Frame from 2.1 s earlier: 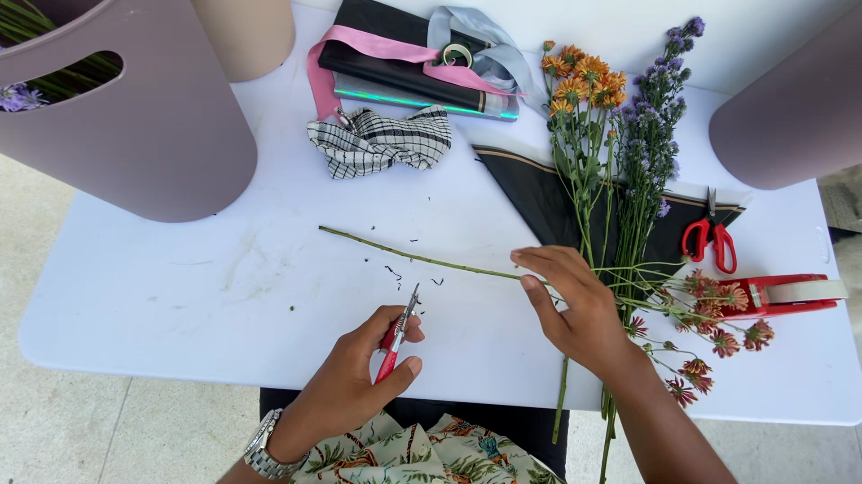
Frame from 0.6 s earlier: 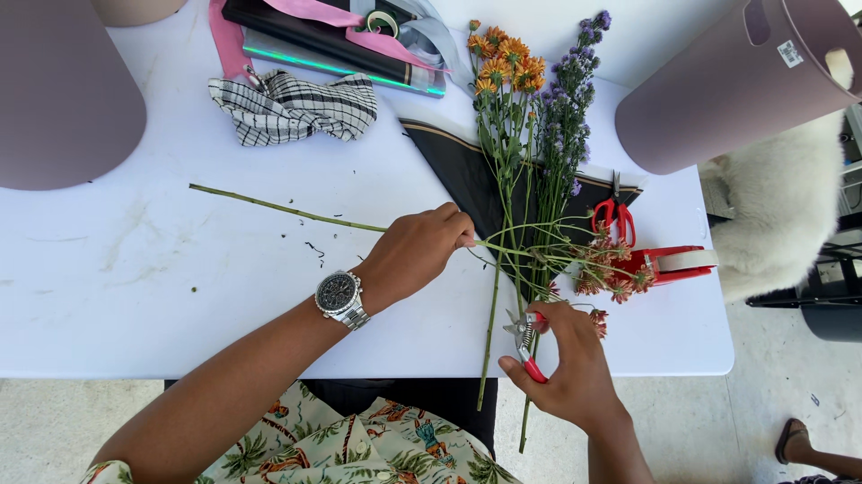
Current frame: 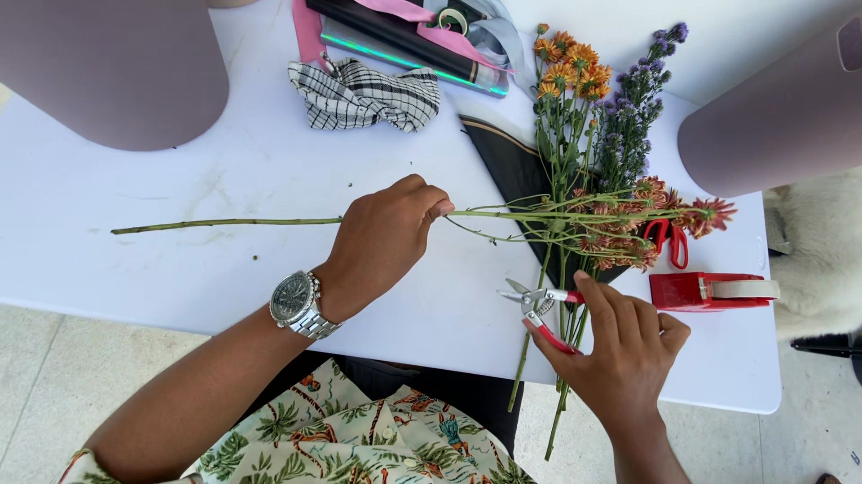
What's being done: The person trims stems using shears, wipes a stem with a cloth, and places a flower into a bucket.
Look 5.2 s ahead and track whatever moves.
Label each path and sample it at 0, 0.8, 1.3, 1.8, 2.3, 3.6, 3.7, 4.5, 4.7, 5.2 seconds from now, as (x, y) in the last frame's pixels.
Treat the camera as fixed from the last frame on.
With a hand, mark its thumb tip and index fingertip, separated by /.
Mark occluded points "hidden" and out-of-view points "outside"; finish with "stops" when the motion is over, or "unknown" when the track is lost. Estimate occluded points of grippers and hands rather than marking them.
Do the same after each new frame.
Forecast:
red-handled pruning shears: (541, 309) (508, 233) (500, 236) (498, 242) (497, 245) (493, 256) (493, 256) (496, 255) (501, 257) (497, 267)
long stem of pink-red chrysanthemums: (444, 212) (413, 204) (408, 201) stops
left hand: (437, 206)/(442, 212) (406, 194)/(404, 208) (399, 194)/(402, 200) (394, 195)/(396, 200) (398, 194)/(399, 205) (394, 207)/(403, 200) stops
right hand: (525, 318)/(580, 277) (497, 248)/(539, 214) (490, 254)/(529, 223) (491, 259)/(527, 226) (486, 264)/(525, 234) (495, 289)/(515, 246) (494, 288)/(515, 245) (500, 287)/(517, 248) (509, 288)/(523, 249) (490, 300)/(512, 260)

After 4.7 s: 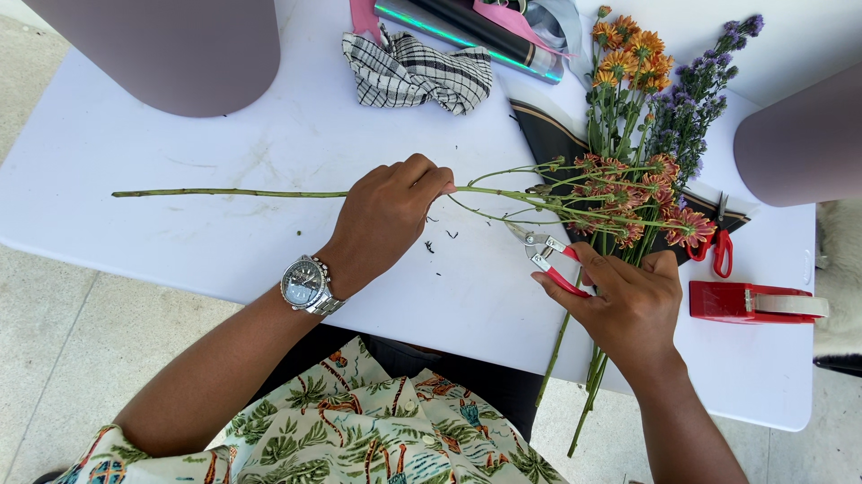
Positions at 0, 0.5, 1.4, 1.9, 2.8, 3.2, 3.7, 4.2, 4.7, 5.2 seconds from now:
red-handled pruning shears: (545, 251) (539, 262) (540, 262) (526, 260) (545, 263) (541, 261) (539, 257) (531, 265) stops
long stem of pink-red chrysanthemums: (447, 190) (448, 189) (451, 194) (448, 197) (453, 197) (454, 203) (455, 207) (457, 211) stops
left hand: (436, 188)/(445, 182) (437, 189)/(444, 183) (444, 192)/(447, 188) (443, 196)/(447, 189) (447, 197)/(453, 191) (451, 203)/(451, 204) (438, 202)/(453, 207) (428, 205)/(457, 211) (444, 210)/(457, 210) (443, 209)/(456, 212)
right hand: (550, 284)/(569, 245) (529, 295)/(556, 256) (531, 298)/(565, 258) (519, 295)/(551, 257) (533, 297)/(570, 261) (524, 287)/(570, 260) (523, 281)/(574, 253) (515, 294)/(559, 262) (517, 293)/(560, 266) (526, 285)/(561, 267)

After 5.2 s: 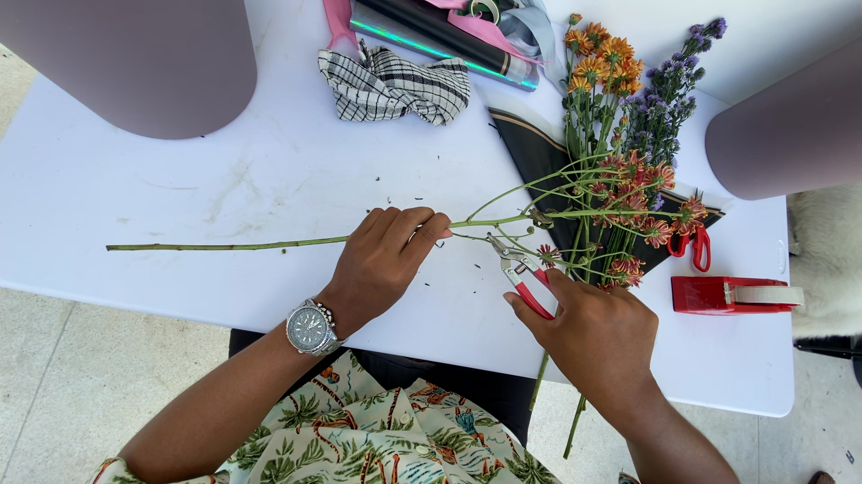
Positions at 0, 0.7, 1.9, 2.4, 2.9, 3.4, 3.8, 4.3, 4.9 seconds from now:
red-handled pruning shears: (521, 272) (524, 289) (550, 279) (530, 273) (510, 253) (498, 251) (491, 252) (504, 255) (510, 249)
long stem of pink-red chrysanthemums: (444, 226) (439, 215) (417, 215) stops
left hand: (428, 222)/(441, 225) (429, 213)/(435, 216) (406, 216)/(409, 205) (449, 232)/(457, 227) (451, 246)/(458, 236) (450, 243)/(455, 234) (444, 243)/(448, 234) (445, 238)/(447, 229) (448, 244)/(459, 232)
right hand: (514, 292)/(547, 273) (512, 316)/(557, 271) (537, 304)/(573, 251) (530, 299)/(552, 243) (521, 280)/(530, 232) (512, 279)/(519, 238) (504, 279)/(514, 239) (522, 284)/(527, 253) (524, 275)/(534, 231)

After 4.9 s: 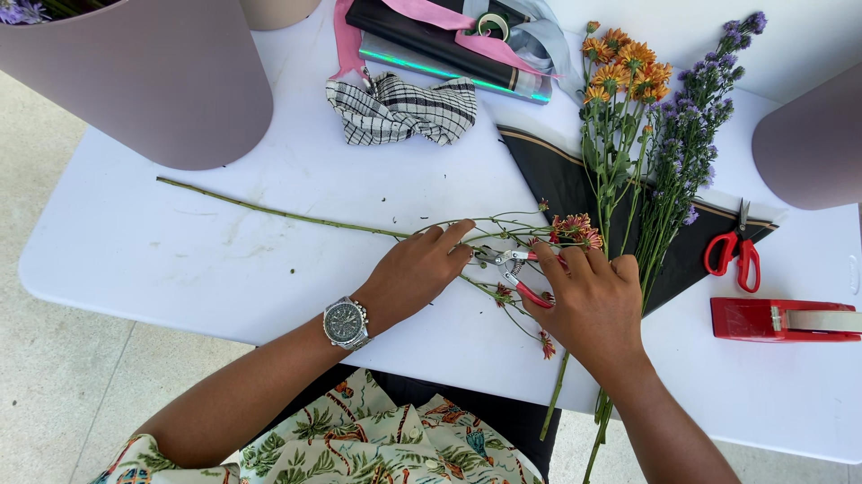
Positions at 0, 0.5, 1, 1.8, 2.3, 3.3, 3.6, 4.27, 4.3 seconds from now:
red-handled pruning shears: (517, 269) (512, 266) (549, 291) (544, 305) (531, 279) (541, 294) (550, 298) (541, 316) (540, 316)
left hand: (451, 264)/(462, 251) (457, 255)/(459, 242) (445, 256)/(458, 241) (465, 252)/(485, 260) (446, 265)/(468, 261) (454, 220)/(461, 211) (433, 193)/(454, 182) (390, 245)/(403, 241) (386, 242)/(401, 239)
right hand: (532, 296)/(541, 250) (530, 293)/(536, 259) (555, 321)/(579, 268) (541, 333)/(564, 287) (544, 308)/(554, 260) (552, 319)/(563, 271) (554, 311)/(582, 280) (540, 332)/(570, 295) (540, 334)/(569, 295)

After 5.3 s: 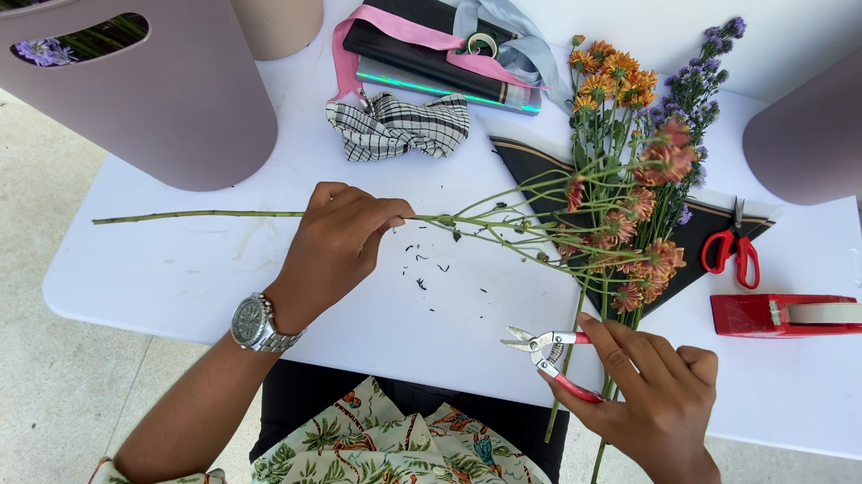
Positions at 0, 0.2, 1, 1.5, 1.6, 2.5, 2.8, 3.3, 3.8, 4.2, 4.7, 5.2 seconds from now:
red-handled pruning shears: (548, 352) (559, 325) (558, 300) (556, 295) (556, 290) (527, 265) (561, 278) (562, 283) (531, 274) (519, 265) (529, 266) (533, 268)
long stem of pink-red chrysanthemums: (418, 218) (398, 225) (409, 240) stops
left hand: (375, 215)/(407, 218) (361, 228)/(388, 227) (429, 228)/(446, 244) (451, 228)/(503, 240) (458, 232)/(491, 248) (485, 236)/(489, 229) (437, 220)/(474, 216) (449, 245)/(490, 245) (471, 254)/(484, 246) (475, 251)/(482, 245) (466, 239)/(474, 229) (423, 239)/(453, 241)
right hand: (548, 361)/(583, 322) (555, 334)/(588, 299) (555, 316)/(586, 279) (550, 315)/(583, 276) (550, 311)/(584, 271) (535, 296)/(555, 263) (558, 302)/(597, 269) (560, 311)/(598, 270) (534, 308)/(557, 267) (517, 296)/(548, 261) (526, 296)/(556, 258) (532, 301)/(565, 249)

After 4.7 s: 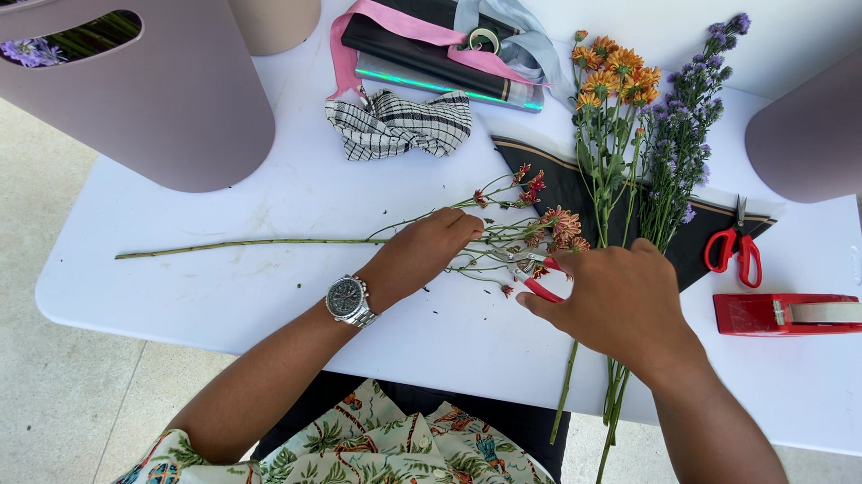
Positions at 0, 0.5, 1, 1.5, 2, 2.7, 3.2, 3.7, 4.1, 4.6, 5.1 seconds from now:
red-handled pruning shears: (529, 270) (534, 273) (533, 297) (546, 297) (546, 256) (510, 232) (505, 235) (525, 243) (520, 263) (500, 275) (474, 273)
long stem of pink-red chrysanthemums: (404, 242) (404, 242) (401, 239) (399, 246) (404, 241) (404, 245) (402, 242) (404, 246) (399, 266) stops
left hand: (465, 243)/(474, 233) (422, 243)/(452, 245) (447, 229)/(442, 236) (446, 240)/(466, 215) (443, 221)/(447, 226) (458, 224)/(453, 224) (460, 225)/(453, 225) (437, 208)/(439, 203) (428, 263)/(430, 250) (426, 274)/(430, 265) (425, 270)/(426, 261)
right hand: (527, 301)/(557, 262) (533, 306)/(565, 253) (534, 333)/(565, 275) (542, 333)/(574, 274) (548, 287)/(573, 233) (525, 256)/(526, 214) (517, 257)/(519, 218) (531, 268)/(542, 223) (531, 294)/(539, 243) (515, 304)/(520, 252) (492, 298)/(493, 256)

